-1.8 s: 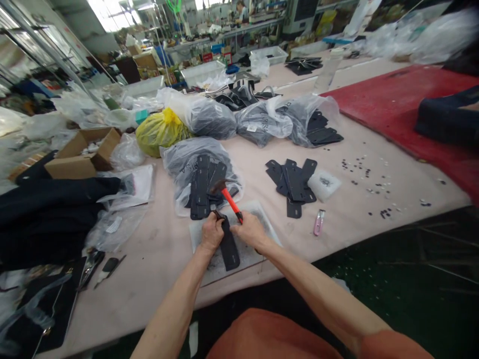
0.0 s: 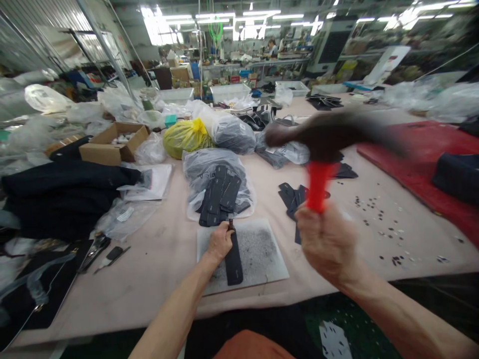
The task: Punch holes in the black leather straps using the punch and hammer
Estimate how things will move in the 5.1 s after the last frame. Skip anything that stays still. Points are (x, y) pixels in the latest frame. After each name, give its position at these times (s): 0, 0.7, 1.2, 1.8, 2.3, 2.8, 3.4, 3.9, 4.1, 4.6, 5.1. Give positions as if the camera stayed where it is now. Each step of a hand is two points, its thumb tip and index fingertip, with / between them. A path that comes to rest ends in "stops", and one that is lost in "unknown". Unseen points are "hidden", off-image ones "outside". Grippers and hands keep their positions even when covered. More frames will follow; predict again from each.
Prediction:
claw hammer with orange and black handle: (320, 179) (283, 211) (281, 228) stops
metal hole punch: (231, 224) (229, 224) (228, 225) (217, 234) (219, 235) (219, 235) (218, 235) (218, 234) (214, 232) (215, 234) (218, 236)
black leather strap: (234, 257) (234, 257) (233, 259) (234, 257) (234, 258) (233, 258) (232, 256) (234, 257) (231, 241) (228, 229) (229, 228)
left hand: (229, 231)/(231, 231) (229, 231)/(231, 231) (229, 229)/(232, 230) (225, 242)/(229, 239) (223, 242)/(228, 239) (223, 243)/(228, 239) (224, 242)/(228, 239) (225, 241)/(229, 239) (224, 238)/(227, 235) (226, 242)/(230, 239) (228, 241)/(231, 239)
right hand: (302, 215)/(299, 222) (286, 218)/(287, 228) (232, 268)/(229, 247) (240, 242)/(234, 235) (233, 235)/(231, 232) (236, 235)/(234, 238) (345, 327)/(345, 338) (241, 283)/(238, 257) (235, 262)/(234, 241) (239, 249)/(235, 235) (239, 248)/(235, 235)

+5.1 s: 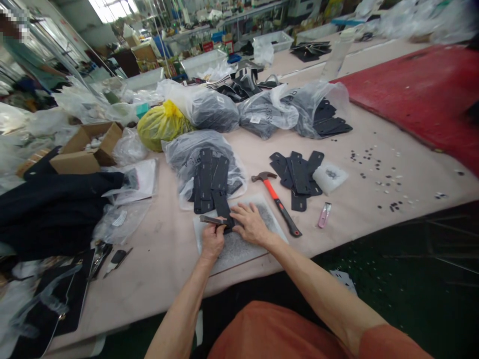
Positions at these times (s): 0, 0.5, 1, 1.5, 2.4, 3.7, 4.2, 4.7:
claw hammer with orange and black handle: (276, 199) (276, 199) (276, 199) (276, 199) (257, 210) (278, 197) stops
metal hole punch: (212, 220) (222, 220) (221, 219) (223, 217) (225, 215) (222, 217) (200, 216) (209, 218)
left hand: (222, 224)/(226, 221) (225, 225)/(229, 220) (225, 224)/(229, 219) (226, 224)/(228, 220) (225, 226)/(228, 222) (225, 226)/(228, 221) (212, 219)/(213, 219) (214, 223)/(218, 219)
right hand: (235, 228)/(229, 216) (236, 228)/(229, 215) (236, 227)/(230, 215) (278, 206)/(279, 199) (260, 222)/(272, 228) (245, 218)/(238, 206) (234, 230)/(229, 222) (232, 228)/(229, 226)

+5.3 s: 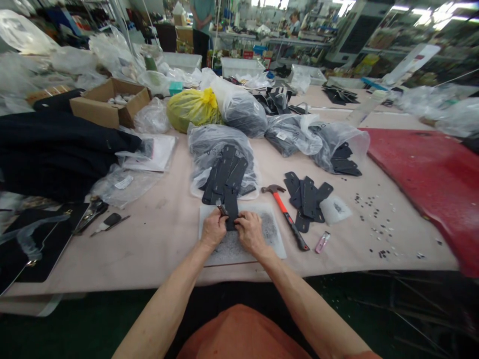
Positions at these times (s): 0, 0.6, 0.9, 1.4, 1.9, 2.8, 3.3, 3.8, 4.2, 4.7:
black leather strap: (231, 209) (231, 208) (232, 208) (232, 208) (232, 208) (313, 195) stops
black leather strap: hidden hidden hidden hidden hidden (237, 172) (237, 173) (248, 206) (238, 236) (238, 235)
right hand: (238, 225)/(234, 222) (238, 224)/(235, 225) (245, 213)/(242, 216) (307, 263)/(303, 261) (262, 223)/(260, 218) (281, 182)/(284, 181) (229, 175)/(244, 169) (251, 206)/(251, 191) (239, 237)/(245, 223) (232, 245)/(237, 225)

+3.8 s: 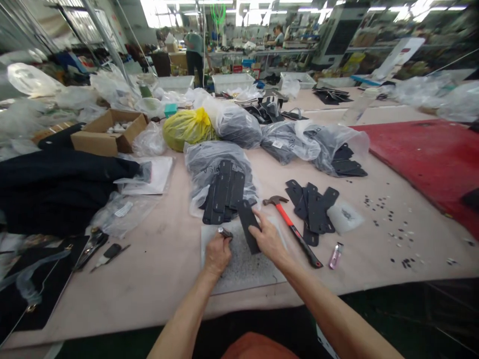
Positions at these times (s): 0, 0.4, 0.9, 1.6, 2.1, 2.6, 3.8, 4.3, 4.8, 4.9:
claw hammer with orange and black handle: (290, 224) (290, 224) (290, 224) (290, 224) (290, 224) (290, 224) (290, 223) (305, 207) (289, 233) (286, 238)
metal hole punch: (225, 233) (219, 231) (220, 227) (227, 224) (228, 227) (234, 227) (239, 229) stops
black leather strap: (249, 226) (242, 259) (242, 259) (242, 253) (241, 253) (242, 255) (243, 263) stops
left hand: (226, 238)/(230, 234) (225, 236)/(228, 233) (227, 233)/(229, 234) (237, 230)/(239, 228) (238, 231)/(240, 228) (238, 231)/(242, 229) stops
right hand: (253, 226)/(251, 209) (243, 261)/(249, 242) (236, 271)/(239, 248) (238, 266)/(242, 244) (239, 265)/(242, 243) (239, 265)/(242, 244) (289, 224)/(291, 230) (318, 237)/(324, 244) unknown

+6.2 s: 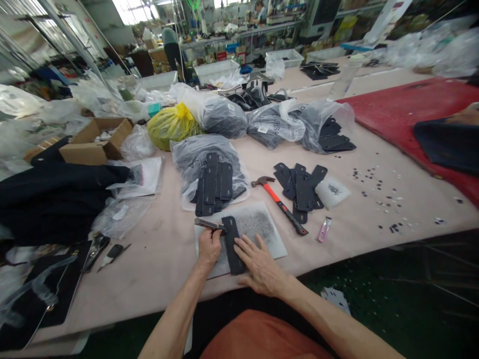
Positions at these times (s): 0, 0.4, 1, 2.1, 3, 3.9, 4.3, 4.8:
claw hammer with orange and black handle: (278, 201) (278, 201) (278, 201) (279, 201) (288, 187) (280, 205) stops
metal hole punch: (209, 224) (209, 221) (217, 220) (229, 219) (232, 217) (231, 219) (229, 221) (214, 222)
black leather strap: (233, 244) (227, 212) (229, 211) (228, 210) (228, 210) (228, 210) (227, 207) (229, 213)
left hand: (219, 228)/(222, 227) (220, 227)/(223, 225) (228, 225)/(231, 221) (231, 226)/(233, 222) (230, 227)/(233, 224) (230, 227)/(233, 225) (229, 226)/(233, 221) (219, 225)/(222, 222)
right hand: (238, 280)/(232, 247) (235, 237)/(229, 214) (240, 232)/(234, 209) (279, 207)/(282, 201) (283, 215)/(291, 223) (278, 206)/(280, 213) (238, 229)/(229, 213) (240, 219)/(234, 206)

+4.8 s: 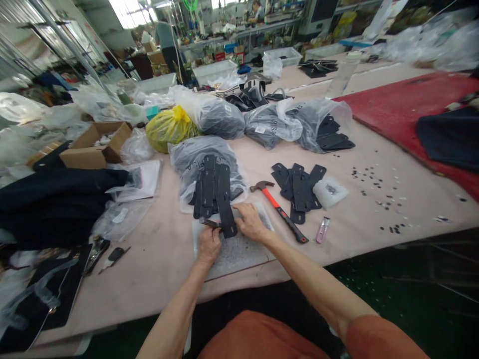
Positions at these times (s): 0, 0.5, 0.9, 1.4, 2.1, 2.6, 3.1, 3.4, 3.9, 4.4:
metal hole punch: (211, 223) (208, 226) (212, 226) (214, 225) (200, 224) (212, 215) (212, 216) (214, 217) (222, 215) (225, 218)
black leather strap: (227, 214) (251, 204) (293, 195) stops
black leather strap: (223, 181) (223, 181) (223, 181) (224, 183) (232, 245) stops
left hand: (216, 227)/(220, 223) (213, 229)/(217, 225) (215, 230)/(219, 226) (214, 229)/(219, 226) (211, 226)/(214, 223) (220, 220)/(223, 218) (223, 220)/(225, 218) stops
right hand: (237, 220)/(231, 207) (253, 194)/(251, 190) (243, 188)/(247, 188) (224, 187)/(230, 181) (238, 244)/(234, 232) (235, 243)/(235, 228) (236, 243)/(235, 227) (236, 242)/(236, 226) (266, 218)/(266, 213) (269, 206)/(270, 211)

